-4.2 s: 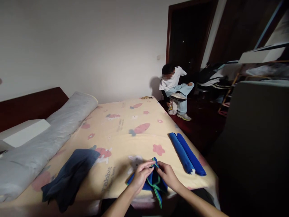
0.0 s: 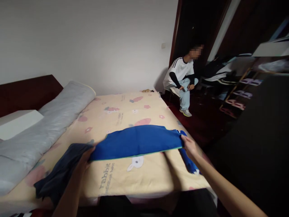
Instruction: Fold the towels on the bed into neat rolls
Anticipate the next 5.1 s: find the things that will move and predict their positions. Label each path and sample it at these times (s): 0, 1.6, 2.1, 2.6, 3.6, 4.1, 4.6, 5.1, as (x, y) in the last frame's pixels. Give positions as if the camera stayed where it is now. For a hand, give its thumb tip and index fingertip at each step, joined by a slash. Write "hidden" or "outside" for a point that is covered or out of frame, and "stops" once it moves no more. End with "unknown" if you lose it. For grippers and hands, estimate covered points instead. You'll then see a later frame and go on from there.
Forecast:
blue towel with green trim: (138, 141) hidden hidden (140, 156) stops

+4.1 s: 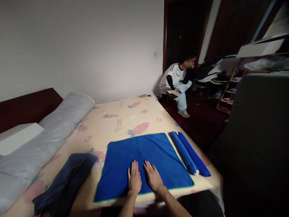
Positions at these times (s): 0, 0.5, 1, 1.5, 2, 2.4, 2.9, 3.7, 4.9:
left hand: (137, 172)/(137, 162) (113, 173)/(112, 165) (129, 161)/(129, 154) (132, 157)/(133, 150) (115, 149)/(112, 145) (114, 148)/(112, 145) (111, 146)/(111, 144) (133, 145)/(133, 140) (138, 164)/(137, 155)
right hand: (148, 173)/(144, 164) (166, 162)/(169, 155) (149, 157)/(148, 151) (145, 155)/(143, 149) (159, 140)/(161, 135) (160, 140)/(162, 135) (160, 140)/(162, 135) (139, 145)/(138, 140) (147, 161)/(147, 153)

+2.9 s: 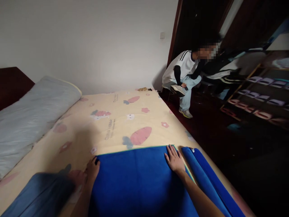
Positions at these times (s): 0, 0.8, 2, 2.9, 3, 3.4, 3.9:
left hand: (97, 160)/(98, 156) (129, 162)/(130, 152) (136, 195)/(134, 180) outside/(83, 216) outside/(102, 205) outside/(142, 201) outside/(141, 207)
right hand: (165, 154)/(167, 146) (137, 162)/(136, 153) (150, 190)/(149, 176) outside/(185, 201) outside/(171, 199) outside/(136, 213) outside/(138, 215)

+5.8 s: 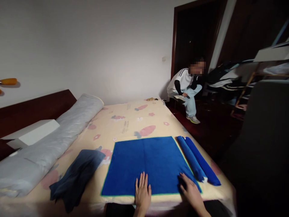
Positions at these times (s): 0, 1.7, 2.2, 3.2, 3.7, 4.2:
left hand: (148, 185)/(147, 174) (105, 185)/(105, 175) (144, 179)/(149, 169) (135, 167)/(140, 158) (135, 164)/(139, 153) (123, 160)/(125, 150)
right hand: (181, 184)/(177, 175) (151, 184)/(145, 173) (148, 184)/(144, 171) (157, 171)/(152, 161) (150, 164)/(146, 156) (165, 152)/(164, 146)

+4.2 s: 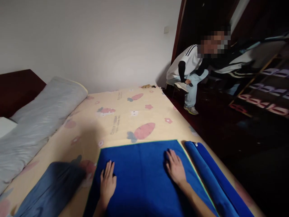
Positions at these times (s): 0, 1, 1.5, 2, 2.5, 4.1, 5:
blue towel with green trim: (142, 178) (142, 178) (142, 178) (143, 178) (143, 179) hidden (138, 214)
left hand: (112, 175)/(115, 162) (132, 153)/(133, 145) (140, 144)/(140, 142) (140, 144)/(141, 143) (135, 141)/(137, 140) unknown
right hand: (168, 162)/(166, 152) (154, 165)/(150, 155) (133, 171)/(130, 167) (127, 142)/(126, 139) (138, 166)/(139, 158) unknown

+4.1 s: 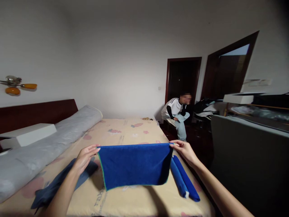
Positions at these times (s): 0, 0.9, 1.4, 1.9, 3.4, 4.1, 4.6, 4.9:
blue towel with green trim: (135, 165) (135, 142) (139, 179) (140, 183) stops
left hand: (100, 149)/(100, 146) (107, 138)/(106, 139) (110, 206)/(110, 205) (106, 211)/(109, 210) (123, 197)/(122, 186) (133, 196)/(135, 185) (134, 187)/(137, 177) (129, 178)/(131, 170)
right hand: (170, 145)/(169, 144) (162, 136)/(163, 138) (175, 197)/(172, 196) (176, 204)/(171, 204) (157, 195)/(158, 186) (144, 192)/(142, 183) (141, 188)/(140, 179) (147, 179)/(146, 172)

